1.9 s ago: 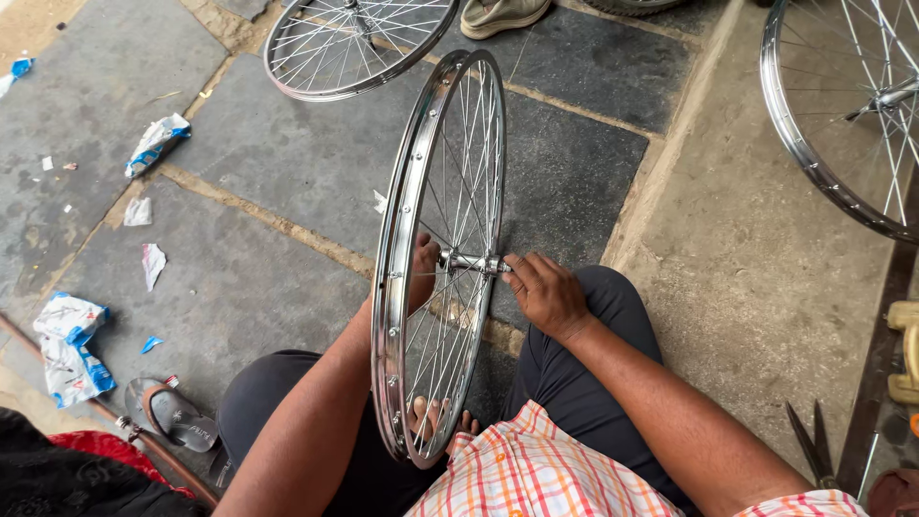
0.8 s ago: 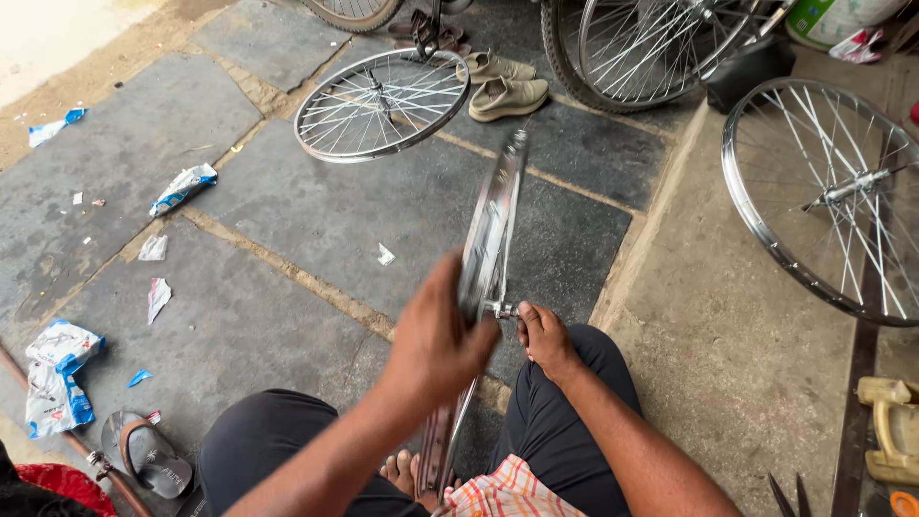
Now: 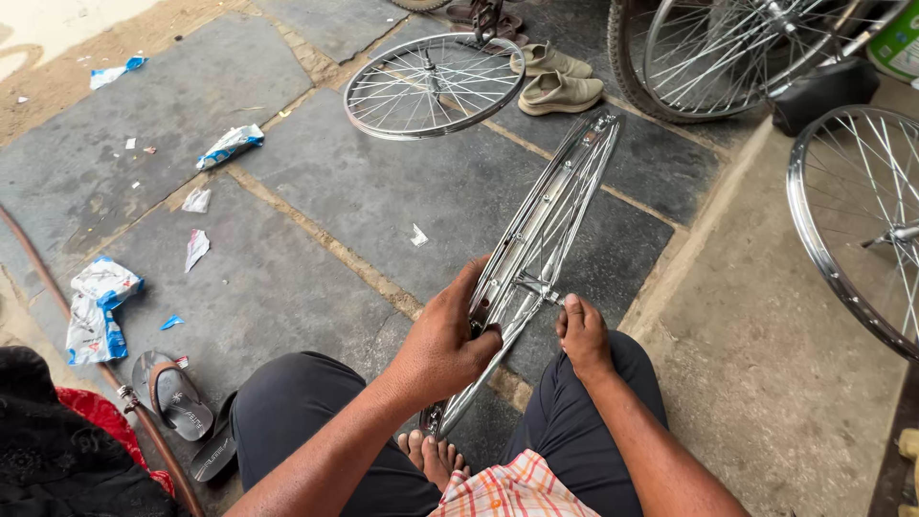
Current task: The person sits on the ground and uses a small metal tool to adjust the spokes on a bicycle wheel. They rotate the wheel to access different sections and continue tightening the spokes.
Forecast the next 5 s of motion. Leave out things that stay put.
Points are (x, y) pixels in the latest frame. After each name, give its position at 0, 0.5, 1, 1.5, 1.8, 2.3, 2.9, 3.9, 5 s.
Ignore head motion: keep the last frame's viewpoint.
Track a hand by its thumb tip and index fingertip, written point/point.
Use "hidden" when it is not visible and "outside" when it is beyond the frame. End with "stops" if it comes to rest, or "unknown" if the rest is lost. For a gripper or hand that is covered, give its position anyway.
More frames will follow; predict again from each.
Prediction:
chrome spoked bicycle wheel: (523, 280) (504, 291) (505, 288) (501, 285) (478, 236) (576, 315) (604, 339) (591, 337) (571, 331)
small round metal spoke wrench: hidden hidden hidden hidden hidden hidden hidden (480, 429) (469, 354)
left hand: (491, 340)/(492, 261) (486, 311)/(475, 254) (500, 296)/(473, 247) (449, 264)/(459, 248) (267, 235)/(301, 211) (374, 304)/(396, 294) (439, 326)/(457, 317) (432, 372)/(448, 366) (433, 367)/(452, 353)
right hand: (571, 299)/(565, 325) (569, 316)/(578, 323) (587, 309)/(588, 316) (551, 298)/(554, 319) (543, 241)/(558, 262) (586, 301)/(621, 320) (624, 318)/(650, 333) (477, 421)/(473, 408) (468, 373)/(468, 336)

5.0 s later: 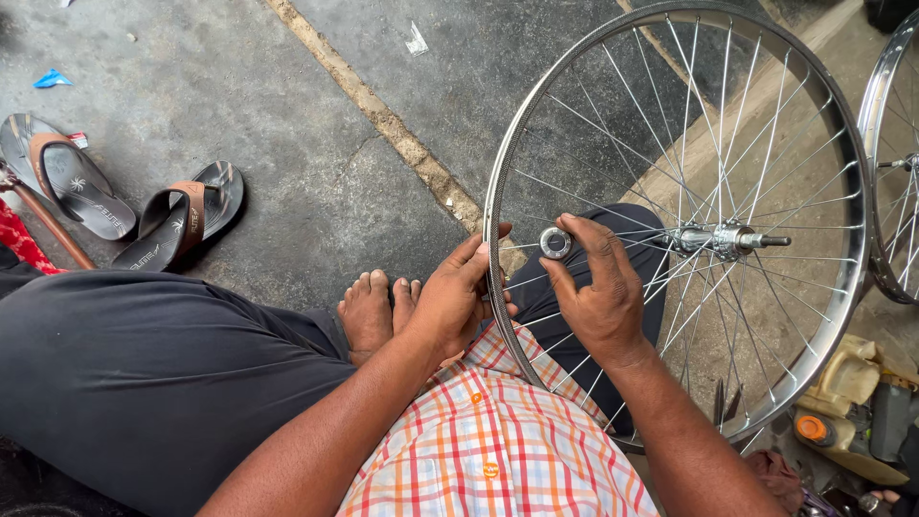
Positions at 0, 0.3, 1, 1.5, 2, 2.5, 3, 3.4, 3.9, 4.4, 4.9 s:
chrome spoked bicycle wheel: (704, 238) (703, 238) (699, 236) (699, 242) (712, 235) (727, 250) (726, 250) (725, 252) (724, 253) (724, 253) (713, 241)
small round metal spoke wrench: (556, 243) (551, 242) (503, 253) (503, 262) (515, 284) (519, 291) (522, 294) (517, 289) (518, 284) (521, 283) (507, 278)
left hand: (486, 247)/(507, 231) (486, 248)/(504, 229) (485, 244)/(501, 225) (491, 192)/(501, 201) (523, 191)/(508, 169) (531, 191)/(517, 157) (530, 199)/(517, 161) (525, 203)/(516, 164) (527, 204)/(514, 160) (527, 203)/(513, 160) (522, 190)/(510, 153)
right hand: (542, 265)/(568, 220) (539, 262)/(554, 237) (512, 244)/(509, 231) (504, 276)/(511, 244) (519, 301)/(518, 273) (518, 308)/(523, 275) (523, 311)/(528, 276) (518, 313)/(523, 279) (520, 312)/(529, 278) (523, 308)/(531, 272) (511, 297)/(517, 262)

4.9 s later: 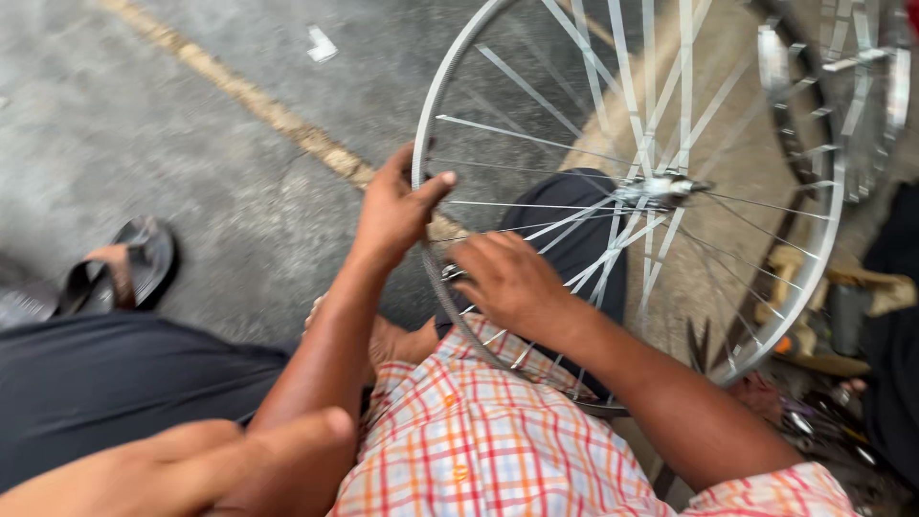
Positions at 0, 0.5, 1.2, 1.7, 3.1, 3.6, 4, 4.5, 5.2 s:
chrome spoked bicycle wheel: (650, 191) (660, 189) (648, 189) (655, 200) stops
small round metal spoke wrench: (454, 273) (457, 226) (472, 253) (461, 270) (461, 279) (460, 279) (458, 277) (461, 275) (478, 302)
left hand: (454, 179)/(436, 143) (451, 187)/(434, 131) (443, 188)/(423, 127) (448, 192)/(429, 128) (453, 197)/(433, 132) (451, 196)/(433, 131) stops
right hand: (464, 291)/(459, 255) (455, 253)/(461, 231) (477, 276)/(472, 250) (468, 287)/(466, 264) (468, 289)/(462, 258) (467, 293)/(464, 263) (464, 291)/(460, 257) (467, 291)/(460, 258) (482, 304)/(480, 288)

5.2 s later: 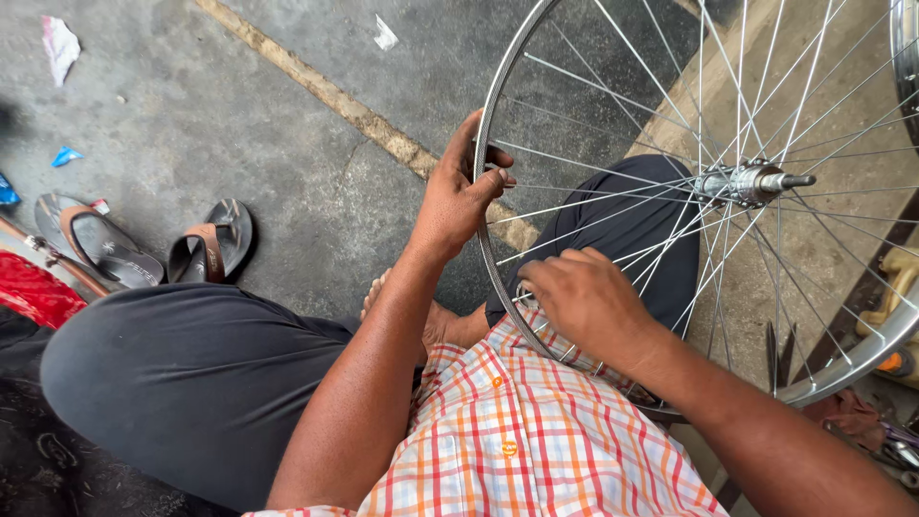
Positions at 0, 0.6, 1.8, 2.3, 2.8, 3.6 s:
small round metal spoke wrench: (526, 292) (527, 294) (526, 301) (529, 295) (510, 260) (517, 260)
left hand: (497, 178)/(479, 111) (499, 176)/(481, 109) (499, 176)/(480, 110) (502, 177)/(481, 112) (511, 165)/(495, 128) (515, 168)/(496, 124)
right hand: (529, 293)/(528, 277) (533, 321)/(533, 285) (530, 322)/(529, 288) (538, 320)/(535, 289) (512, 279)/(512, 243) (523, 270)/(518, 231)

